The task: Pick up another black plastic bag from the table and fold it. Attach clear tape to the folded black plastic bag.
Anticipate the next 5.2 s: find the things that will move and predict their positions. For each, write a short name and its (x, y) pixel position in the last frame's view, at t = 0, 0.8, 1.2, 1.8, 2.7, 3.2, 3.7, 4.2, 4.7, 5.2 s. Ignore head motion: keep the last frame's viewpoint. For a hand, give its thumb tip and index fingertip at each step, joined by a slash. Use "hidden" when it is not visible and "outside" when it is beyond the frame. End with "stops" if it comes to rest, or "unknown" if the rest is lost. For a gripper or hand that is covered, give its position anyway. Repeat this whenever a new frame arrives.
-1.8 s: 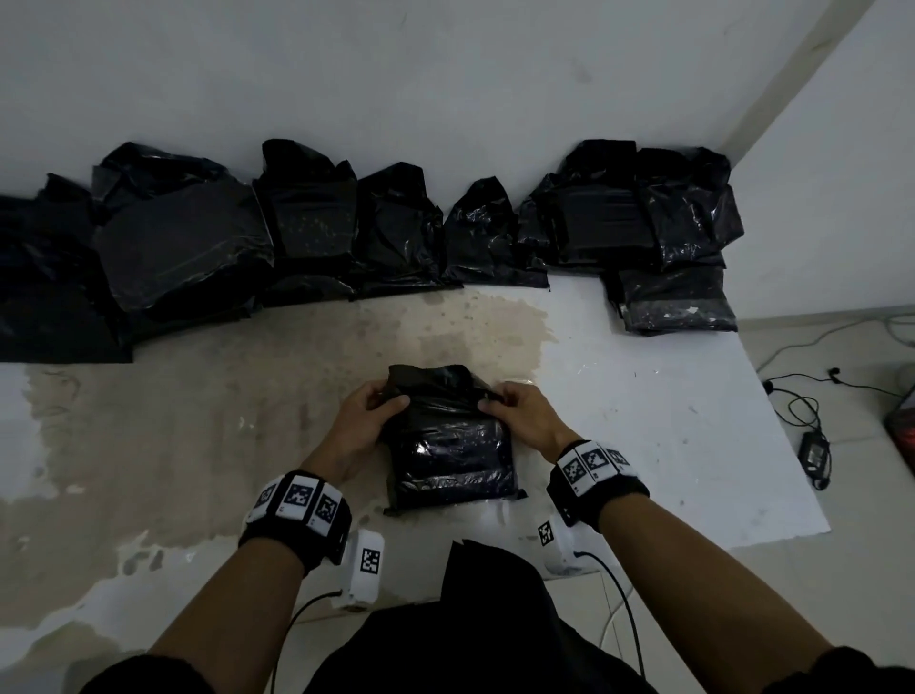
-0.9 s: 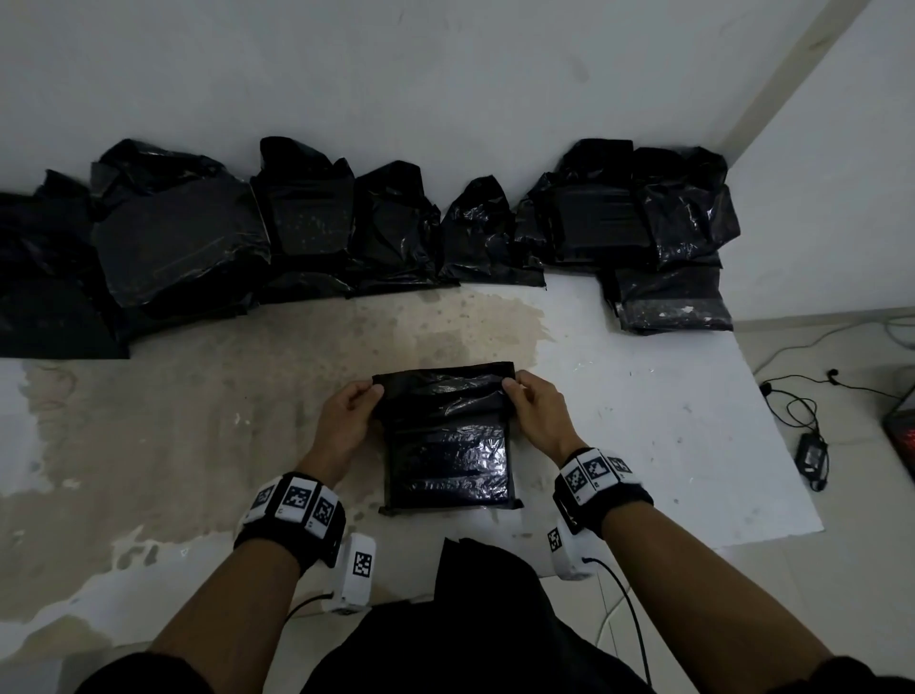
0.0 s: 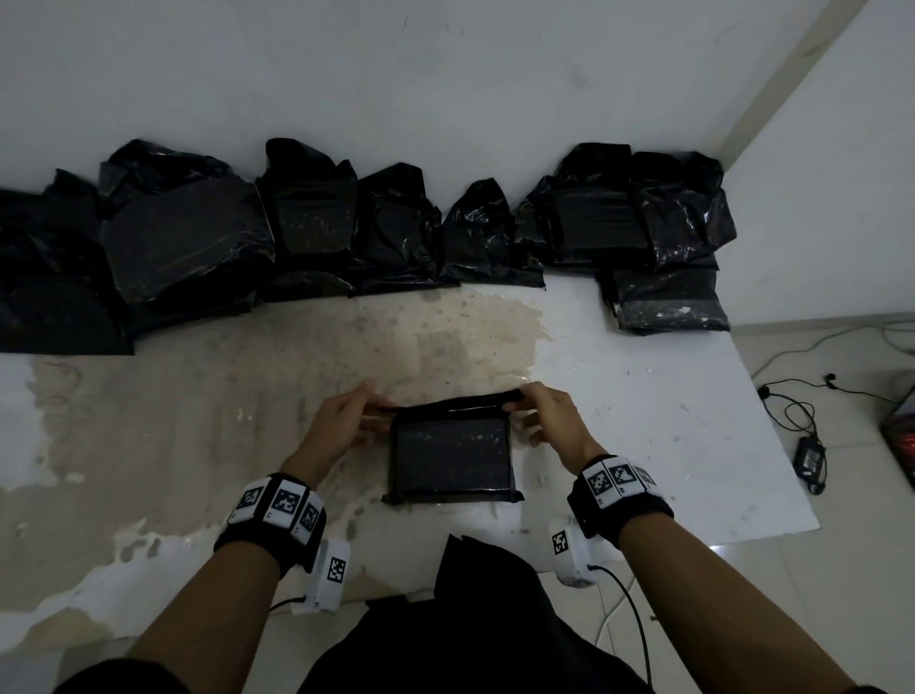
left hand: (371, 380)/(392, 403) (380, 428)/(388, 408) (383, 419)/(386, 399) (442, 480)/(427, 437) (467, 489)/(454, 438) (471, 497)/(463, 444) (471, 499)/(462, 444) (473, 497)/(463, 444) (474, 496)/(469, 445) (463, 430)/(470, 424)
right hand: (526, 387)/(507, 404) (513, 435)/(504, 430) (513, 434)/(503, 427) (461, 491)/(471, 443) (490, 493)/(497, 435) (670, 379)/(667, 350) (675, 370)/(675, 368) (674, 382)/(678, 368) (688, 396)/(691, 401) (626, 394)/(632, 401)

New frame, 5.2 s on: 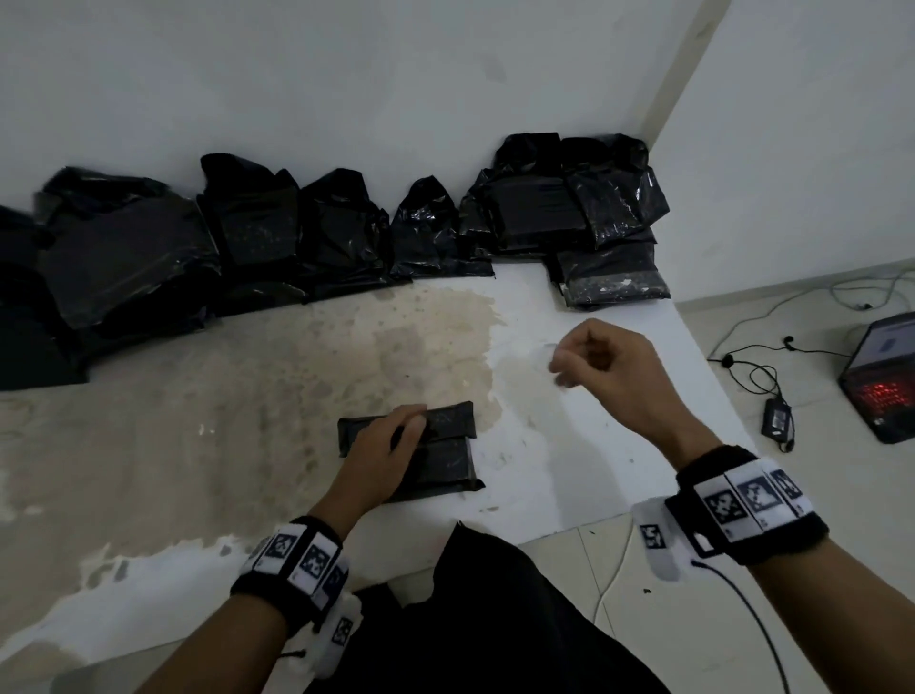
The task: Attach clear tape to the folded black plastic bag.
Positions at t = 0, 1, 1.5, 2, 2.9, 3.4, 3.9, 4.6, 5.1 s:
clear tape strip: (550, 363) (417, 400) (410, 427) (408, 435) (409, 434) (410, 436) (408, 438) (408, 444) (403, 448)
left hand: (418, 414)/(428, 410) (378, 423)/(385, 421) (353, 428)/(364, 425) (354, 438)/(355, 436) (355, 437)/(353, 436) (356, 436)/(355, 434) (359, 440)/(354, 434) (351, 443)/(347, 437) (342, 450)/(342, 441)
right hand: (559, 358)/(564, 363) (468, 360)/(471, 369) (469, 410)/(470, 412) (464, 432)/(467, 430) (464, 415)/(470, 427) (466, 424)/(470, 436) stops

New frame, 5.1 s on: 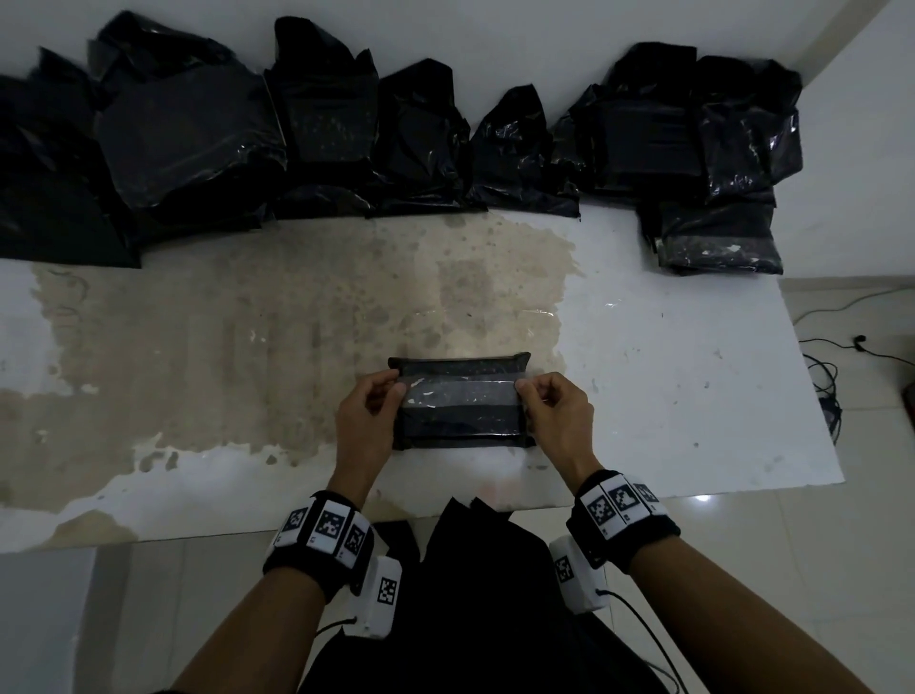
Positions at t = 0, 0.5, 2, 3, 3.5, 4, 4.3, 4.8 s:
black plastic bag: (460, 405) (459, 404) (462, 403) (461, 400) (459, 400) (508, 363) (564, 348) (719, 318)
clear tape strip: (459, 392) (459, 389) (462, 388) (461, 385) (459, 386) (509, 350) (563, 334) (722, 302)
left hand: (395, 383)/(397, 374) (381, 386)/(384, 384) (421, 407)/(394, 371) (410, 378)/(399, 382) (413, 361)/(393, 376) (453, 310)/(457, 335) (512, 302)/(505, 312) (509, 365)/(496, 331)
right hand: (523, 380)/(525, 393) (527, 375)/(542, 372) (509, 411)/(529, 371) (516, 374)/(518, 382) (497, 363)/(521, 375) (569, 335)/(578, 330) (629, 334)/(622, 335) (784, 299)/(785, 312)

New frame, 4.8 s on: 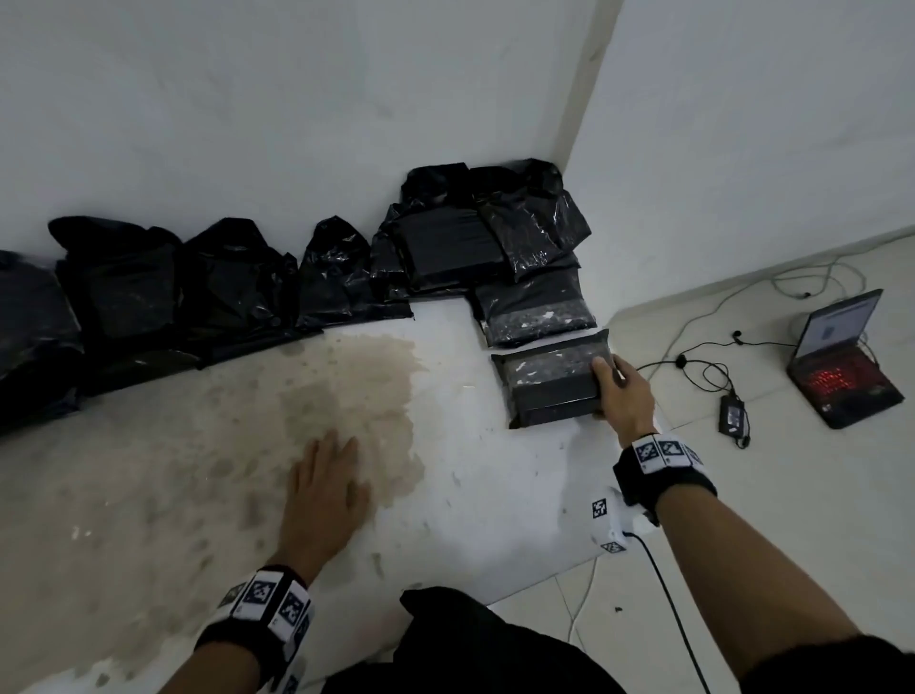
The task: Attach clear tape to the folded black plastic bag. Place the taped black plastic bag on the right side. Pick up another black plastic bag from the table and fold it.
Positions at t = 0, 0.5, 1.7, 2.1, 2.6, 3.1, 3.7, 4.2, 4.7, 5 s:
black plastic bag: (448, 236) (448, 236) (352, 401) (333, 506) (331, 516) (334, 508) (334, 503) (336, 501) (322, 509) (322, 516)
left hand: (363, 482)/(352, 446) (379, 403)/(373, 384) (298, 420)/(313, 427) (280, 540)/(285, 530) (292, 494)/(260, 461) (306, 483)/(273, 441) (276, 429)/(268, 430) (294, 479)/(286, 468) (265, 472)/(269, 478) (241, 452)/(255, 479)
right hand: (593, 352)/(610, 357) (537, 391)/(569, 355) (536, 391)/(568, 355) (423, 449)/(422, 410) (359, 465)/(352, 427) (368, 403)/(374, 397) (395, 404)/(395, 404) (365, 457)/(399, 432) (375, 460)/(399, 471) (375, 464)/(395, 474)

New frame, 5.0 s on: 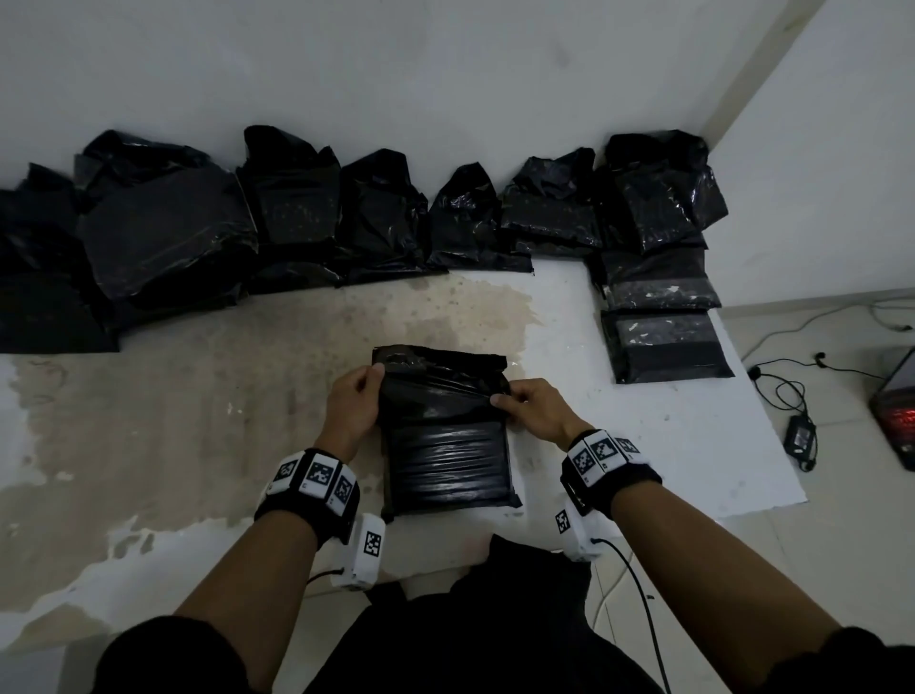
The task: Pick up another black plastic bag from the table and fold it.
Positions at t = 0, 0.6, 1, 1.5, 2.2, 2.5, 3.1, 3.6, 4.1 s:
black plastic bag: (445, 435) (451, 430) (456, 425) (459, 420) (459, 433) (460, 437) stops
left hand: (379, 365)/(385, 392) (383, 362)/(381, 374) (396, 351)/(394, 365) (388, 347)/(393, 344) (387, 380)/(396, 382) (382, 393)/(398, 400) (401, 417)/(380, 405) (381, 418)/(381, 395) (436, 462)/(447, 429)
right hand: (491, 400)/(509, 412) (503, 344)/(508, 363) (503, 343)/(509, 361) (514, 336)/(515, 354) (523, 360)/(511, 374) (531, 367)/(516, 390) (518, 412)/(514, 400) (526, 430)/(516, 411) (474, 458)/(467, 426)

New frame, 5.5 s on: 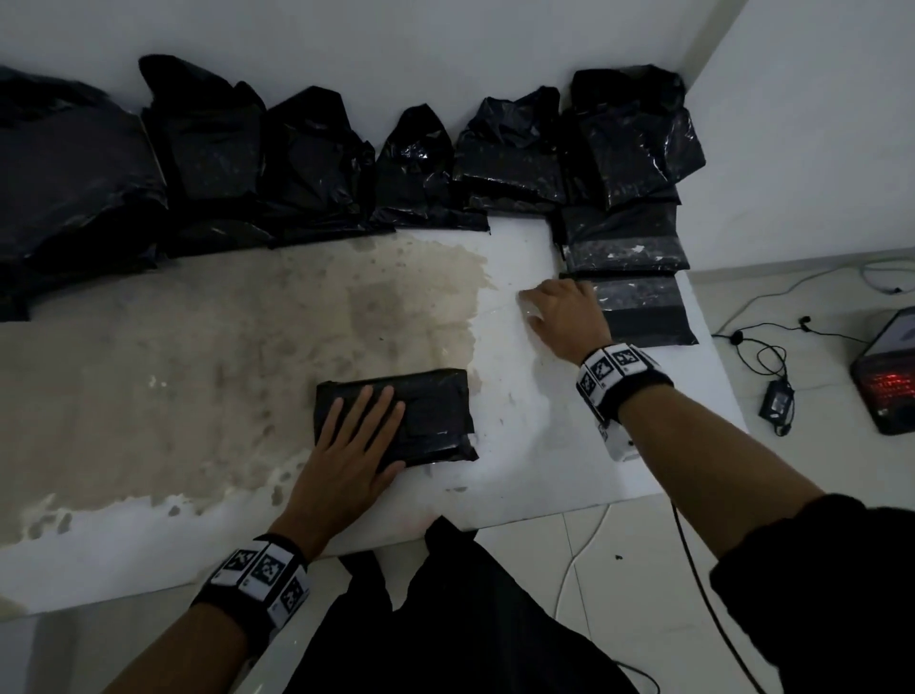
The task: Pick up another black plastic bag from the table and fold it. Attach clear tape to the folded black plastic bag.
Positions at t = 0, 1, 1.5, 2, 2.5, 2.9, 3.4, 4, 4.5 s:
black plastic bag: (396, 418) (398, 420) (397, 420) (397, 420) (398, 420) (397, 420) (398, 422) (395, 438) (395, 438)
clear tape strip: hidden hidden hidden hidden hidden (594, 373) (688, 331) (486, 250) (438, 241)
left hand: (402, 458)/(393, 406) (400, 460)/(393, 405) (400, 461)/(392, 406) (400, 461)/(393, 406) (400, 462)/(393, 407) (399, 464)/(393, 407) (401, 459)/(394, 406) (399, 334)/(408, 299) (386, 358)/(404, 372)
right hand: (532, 316)/(525, 294) (537, 319)/(534, 310) (530, 319)/(527, 300) (549, 314)/(552, 321) (564, 335)/(566, 338) (589, 358)/(590, 360) (714, 316)/(720, 300) (501, 214)/(499, 220) (452, 194)/(443, 207)

